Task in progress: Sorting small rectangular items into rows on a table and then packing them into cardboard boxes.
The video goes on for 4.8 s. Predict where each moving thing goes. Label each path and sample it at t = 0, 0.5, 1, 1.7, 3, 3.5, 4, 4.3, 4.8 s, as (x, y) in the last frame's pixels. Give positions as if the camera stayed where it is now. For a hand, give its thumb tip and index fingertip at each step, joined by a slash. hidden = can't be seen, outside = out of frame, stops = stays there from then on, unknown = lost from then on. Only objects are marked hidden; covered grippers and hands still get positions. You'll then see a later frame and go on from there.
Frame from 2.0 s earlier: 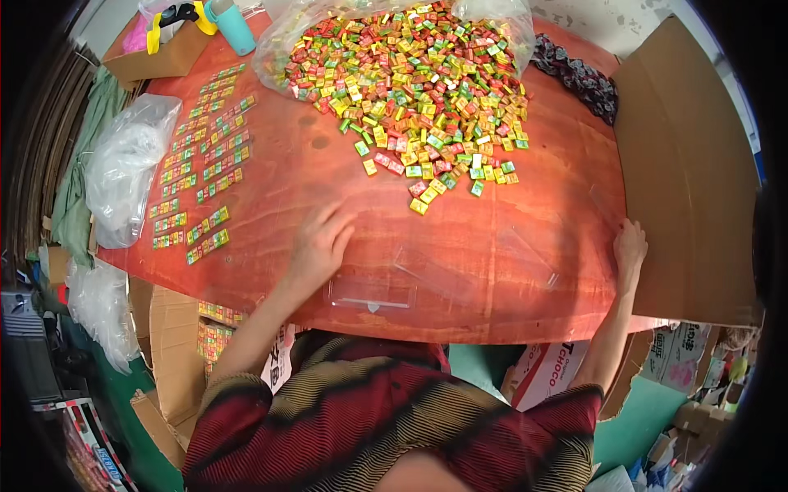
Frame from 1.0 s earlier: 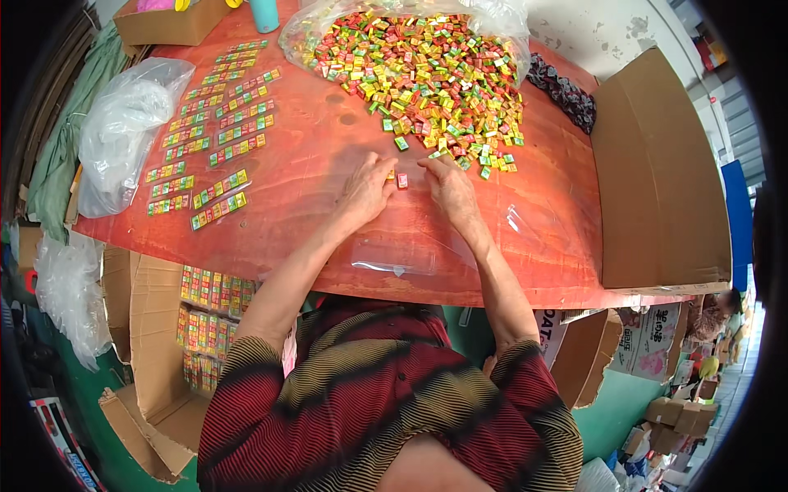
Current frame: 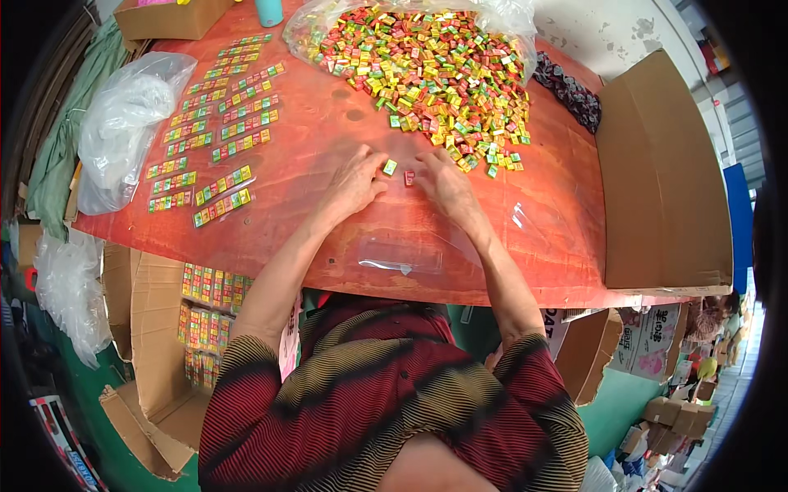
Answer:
small green wrapped block: (389, 167) (399, 180) (394, 179) (386, 177) (400, 185) (403, 189) (407, 193) (404, 193) (394, 182)
small yellow wrapped block: hidden hidden hidden hidden (456, 173) (448, 189) (441, 190) stops
left hand: (382, 187)/(385, 160) (405, 194)/(406, 169) (417, 188)/(418, 169) (394, 190)/(388, 171) (413, 201)/(412, 165) (416, 204)/(419, 178) (415, 204)/(416, 175) (406, 206)/(406, 179) (400, 205)/(397, 170)
right hand: (422, 181)/(421, 159) (457, 174)/(459, 159) (461, 183)/(468, 175) (436, 178)/(427, 165) (463, 176)/(457, 161) (451, 198)/(453, 183) (447, 197)/(448, 182) (429, 194)/(425, 176) (420, 193)/(425, 183)

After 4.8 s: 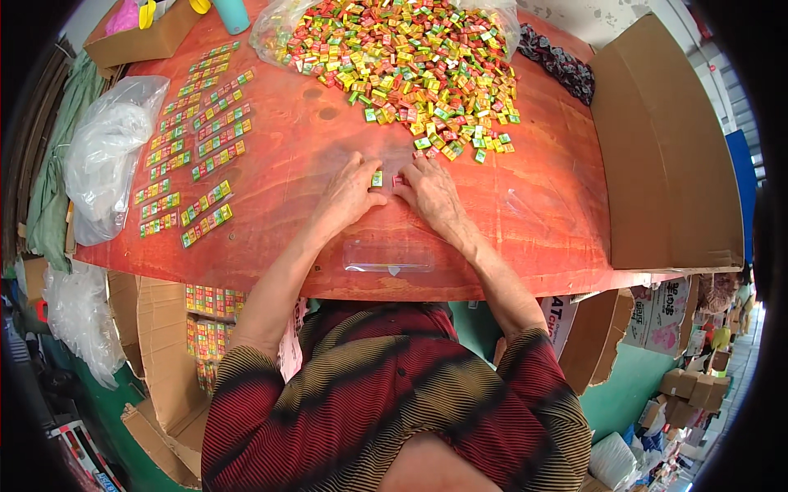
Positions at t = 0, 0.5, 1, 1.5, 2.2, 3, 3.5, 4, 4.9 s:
small green wrapped block: (377, 178) hidden hidden hidden hidden hidden (382, 178) (376, 202) (365, 248)
small red wrapped block: (398, 181) (399, 180) (397, 185) hidden hidden (390, 163) (392, 179) (391, 179) hidden
small yellow wrapped block: (414, 184) (414, 184) (414, 184) (417, 182) (392, 166) (401, 167) (403, 180) (402, 179) (387, 250)
small green wrapped block: hidden hidden (450, 181) (437, 182) (436, 184) (434, 186) (432, 185) hidden hidden
small red wrapped block: hidden hidden (419, 162) (419, 162) (419, 162) (413, 176) (412, 184) (412, 183) (397, 252)
left hand: (386, 200)/(380, 165) (404, 192)/(401, 171) (408, 197)/(405, 172) (412, 195)/(411, 174) (391, 175)/(387, 160) (397, 175)/(398, 161) (395, 192)/(400, 170) (390, 191)/(394, 172) (381, 269)/(380, 240)
right hand: (407, 186)/(410, 174) (419, 144)/(431, 140) (456, 189)/(456, 168) (442, 190)/(437, 172) (439, 169)/(435, 156) (441, 194)/(437, 172) (428, 194)/(421, 168) (420, 194)/(414, 174) (415, 268)/(408, 245)

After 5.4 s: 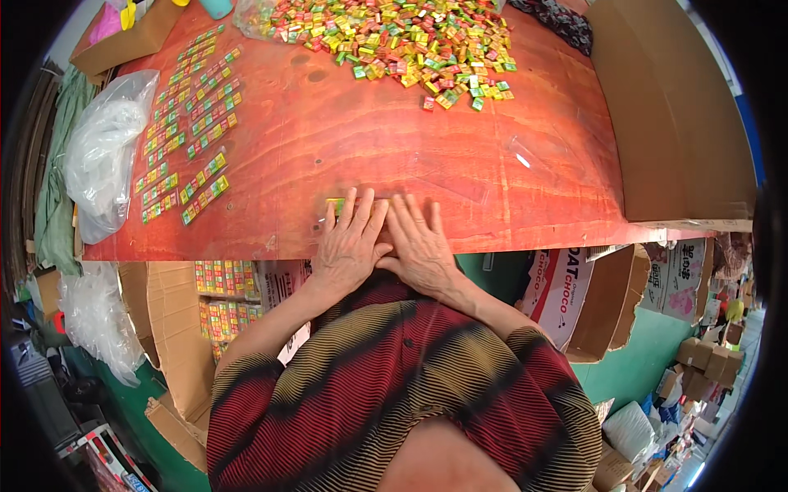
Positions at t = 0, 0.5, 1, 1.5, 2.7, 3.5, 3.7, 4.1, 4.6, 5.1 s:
clear plastic tray: (372, 209) (313, 182) (284, 174) stops
clear plastic tray: (451, 178) (434, 187) (416, 194) stops
small green wrapped block: (335, 205) (294, 195) (255, 186) stops
small yellow wrapped block: (349, 195) (314, 184) (282, 175) stops
small yellow wrapped block: hidden (329, 180) (316, 172) (302, 165) stops
small green wrapped block: hidden (340, 178) (326, 170) (313, 161) stops
small red wrapped block: (361, 195) (325, 182) (291, 171) stops
small red wrapped block: hidden hidden hidden (397, 103) (397, 103) (398, 137) (401, 137) hidden hidden hidden
small yellow wrapped block: hidden hidden hidden (382, 124) (398, 138) (388, 137) hidden hidden hidden hidden
small yellow wrapped block: hidden hidden hidden (409, 107) (409, 107) (409, 107) (409, 107) (430, 112) (437, 112) (436, 115)
small yellow wrapped block: hidden hidden hidden hidden hidden hidden hidden (433, 127) (434, 126) (448, 145)
left hand: (386, 246)/(378, 201) (337, 212)/(321, 170) (375, 90)/(371, 66) (367, 136)/(364, 106) (398, 151)/(398, 131) (404, 153)/(397, 125) (408, 154)/(403, 125) (412, 150)/(412, 130) (420, 149)/(413, 127) (417, 153)/(416, 133)
right hand: (384, 261)/(396, 207) (437, 205)/(429, 189) (406, 101)/(407, 74) (430, 124)/(426, 108) (440, 141)/(441, 125) (417, 117)/(406, 106) (434, 135)/(426, 124) (442, 144)/(438, 122) (450, 124)/(447, 113) (472, 142)/(463, 128)

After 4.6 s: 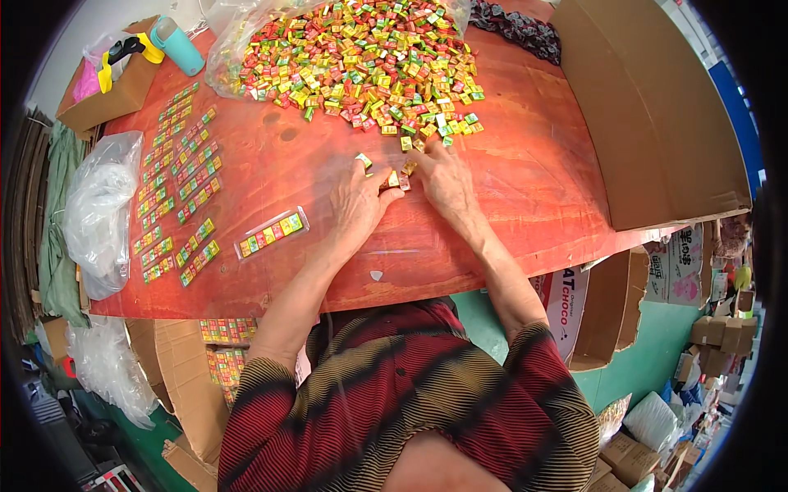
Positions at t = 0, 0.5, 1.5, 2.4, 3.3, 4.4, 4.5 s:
small yellow wrapped block: (393, 180) (393, 182) hidden (383, 188) (389, 190) (383, 255) (376, 256)
small red wrapped block: (404, 182) (404, 182) (404, 182) (404, 182) (410, 186) (410, 234) (407, 231)
small yellow wrapped block: (409, 169) (426, 185) (426, 185) (426, 185) hidden (421, 234) (418, 231)
left hand: (398, 193)/(389, 172) (396, 197)/(393, 178) (396, 193)/(394, 176) (395, 197)/(393, 179) (399, 199)/(399, 178) (404, 274)/(384, 232) (405, 273)/(384, 232)
right hand: (425, 164)/(421, 153) (448, 179)/(437, 167) (367, 141)/(372, 128) (449, 188)/(447, 168) (419, 197)/(413, 173) (411, 289)/(429, 235) (410, 286)/(426, 233)

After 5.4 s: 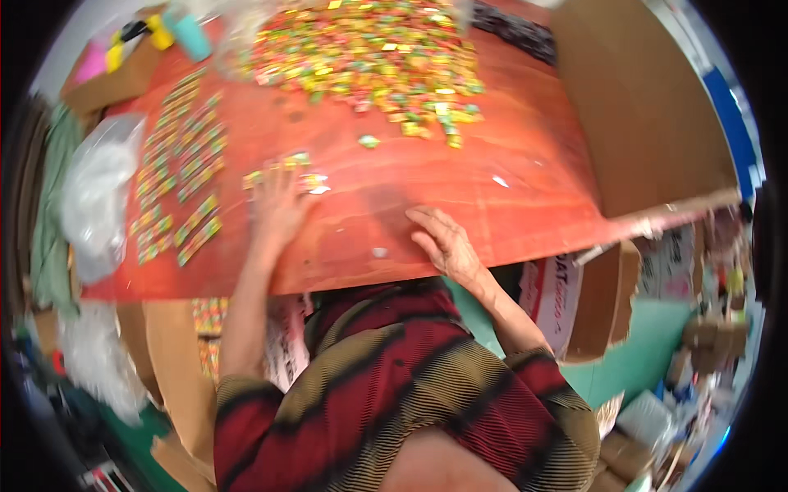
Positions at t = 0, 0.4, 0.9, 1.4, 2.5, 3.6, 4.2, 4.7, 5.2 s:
clear plastic tray: (277, 170) (265, 116) stops
clear plastic tray: (293, 188) (271, 170) (272, 132) stops
clear plastic tray: (511, 176) (522, 197) (534, 194) (389, 232) (381, 225) stops
left hand: (317, 197)/(299, 163) (333, 178)/(319, 145) (451, 242)/(457, 212) (399, 249)/(399, 226) (366, 129)/(360, 100) (348, 171)/(346, 154) (347, 166)/(350, 156) (345, 166)/(345, 145) (374, 175)/(373, 146)
right hand: (421, 237)/(418, 211) (519, 204)/(535, 182) (536, 178)/(539, 166) (486, 209)/(489, 189) (413, 150)/(411, 124) (384, 171)/(385, 162) (370, 154)/(359, 146) (347, 152)/(348, 145) (419, 159)/(413, 145)

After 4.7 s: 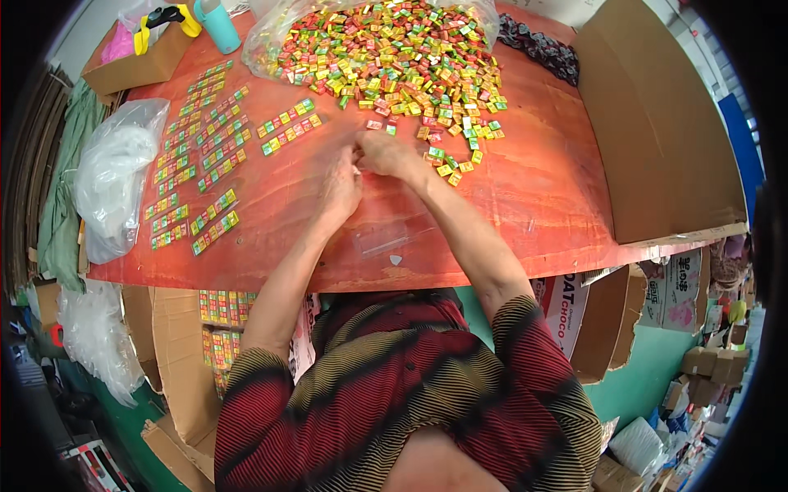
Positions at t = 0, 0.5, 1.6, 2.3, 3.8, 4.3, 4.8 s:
small green wrapped block: hidden (416, 165) (380, 188) hidden hidden hidden (405, 189)
small yellow wrapped block: hidden hidden hidden hidden (446, 184) (424, 195) (428, 193)
left hand: (359, 173)/(359, 153) (387, 184)/(387, 155) (366, 206)/(372, 166) (393, 202)/(395, 181) (415, 206)/(415, 185) (410, 205)/(409, 186) (409, 204)/(410, 177)
right hand: (361, 159)/(362, 152) (432, 170)/(426, 156) (387, 196)/(390, 181) (434, 165)/(438, 150) (447, 191)/(456, 183) (426, 175)/(440, 166) (440, 197)/(448, 180)

